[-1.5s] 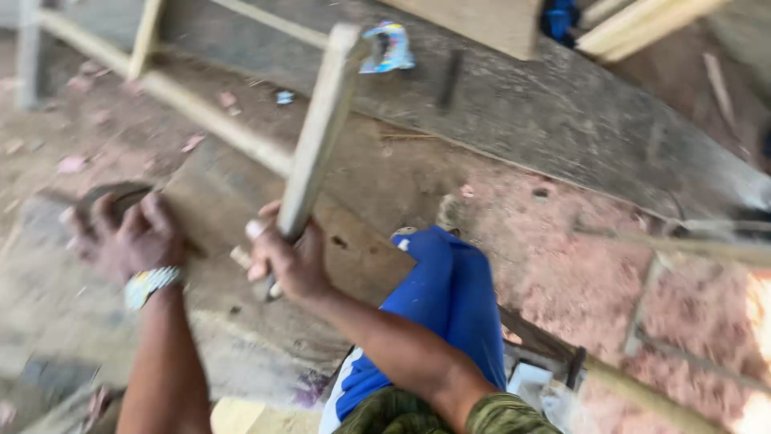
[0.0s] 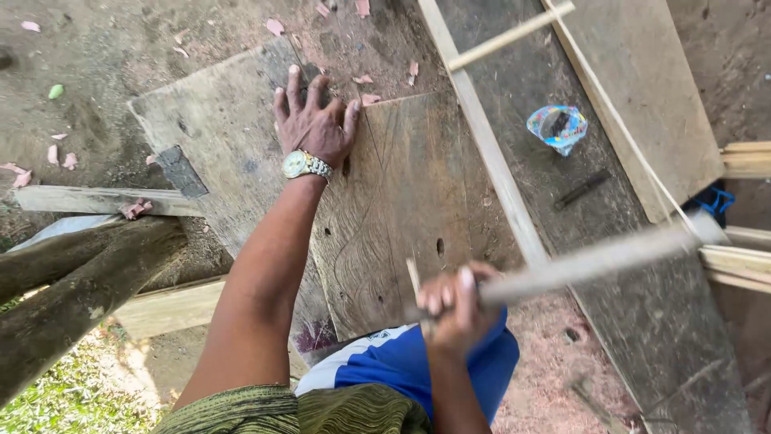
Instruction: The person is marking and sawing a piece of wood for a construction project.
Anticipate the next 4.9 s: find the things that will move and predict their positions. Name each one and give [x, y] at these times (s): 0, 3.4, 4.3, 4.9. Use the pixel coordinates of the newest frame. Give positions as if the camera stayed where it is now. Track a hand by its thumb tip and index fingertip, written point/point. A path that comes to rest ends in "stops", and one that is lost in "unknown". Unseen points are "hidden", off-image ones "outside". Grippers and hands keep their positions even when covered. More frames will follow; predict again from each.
wooden bow saw: [470, 102] hidden [454, 99] [457, 85]
left hand: [357, 106]/[343, 117] [264, 148]/[259, 146] [351, 110]/[339, 118] [354, 113]/[342, 117]

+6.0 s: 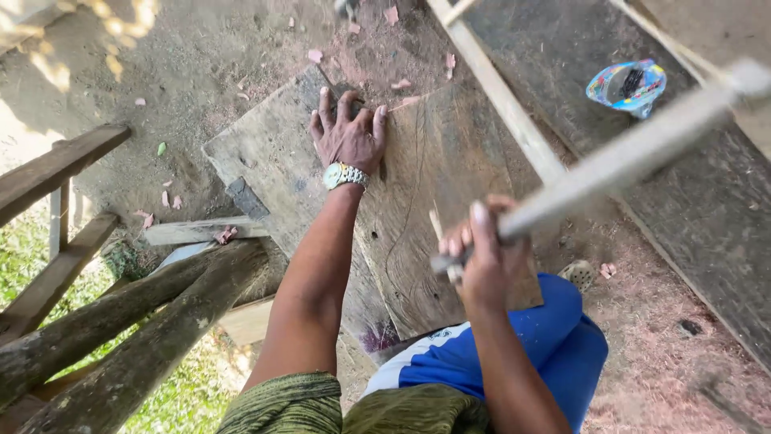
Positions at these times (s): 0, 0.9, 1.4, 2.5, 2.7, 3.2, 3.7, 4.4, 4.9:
wooden bow saw: [479, 69] [497, 79] [489, 77] [492, 76] [543, 149] [471, 39] [489, 45] [501, 87] [473, 15]
right hand: [484, 212]/[494, 203] [495, 249]/[508, 237] [478, 202]/[490, 199] [499, 232]/[511, 223] [566, 369]/[584, 345] [468, 153]/[479, 150] [486, 202]/[501, 205] [501, 255]/[507, 250] [450, 155]/[467, 140]

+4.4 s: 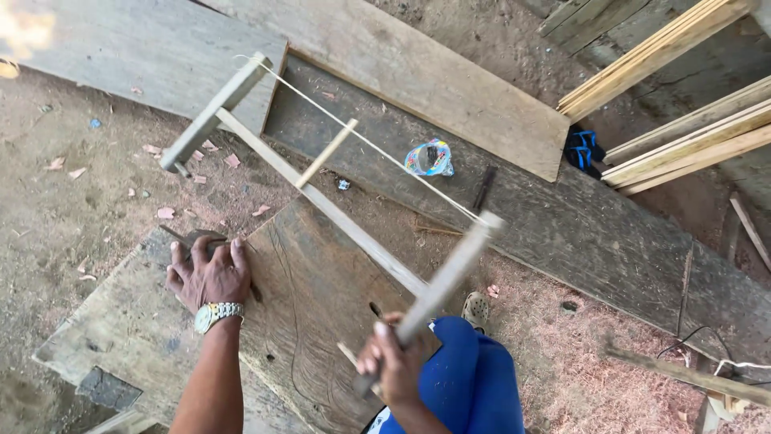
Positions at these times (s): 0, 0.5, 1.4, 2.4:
wooden bow saw: [322, 203] [270, 169] [358, 230] [399, 165]
right hand: [381, 328]/[385, 321] [296, 268]/[307, 251] [471, 393]/[472, 383] [438, 353]/[449, 337]

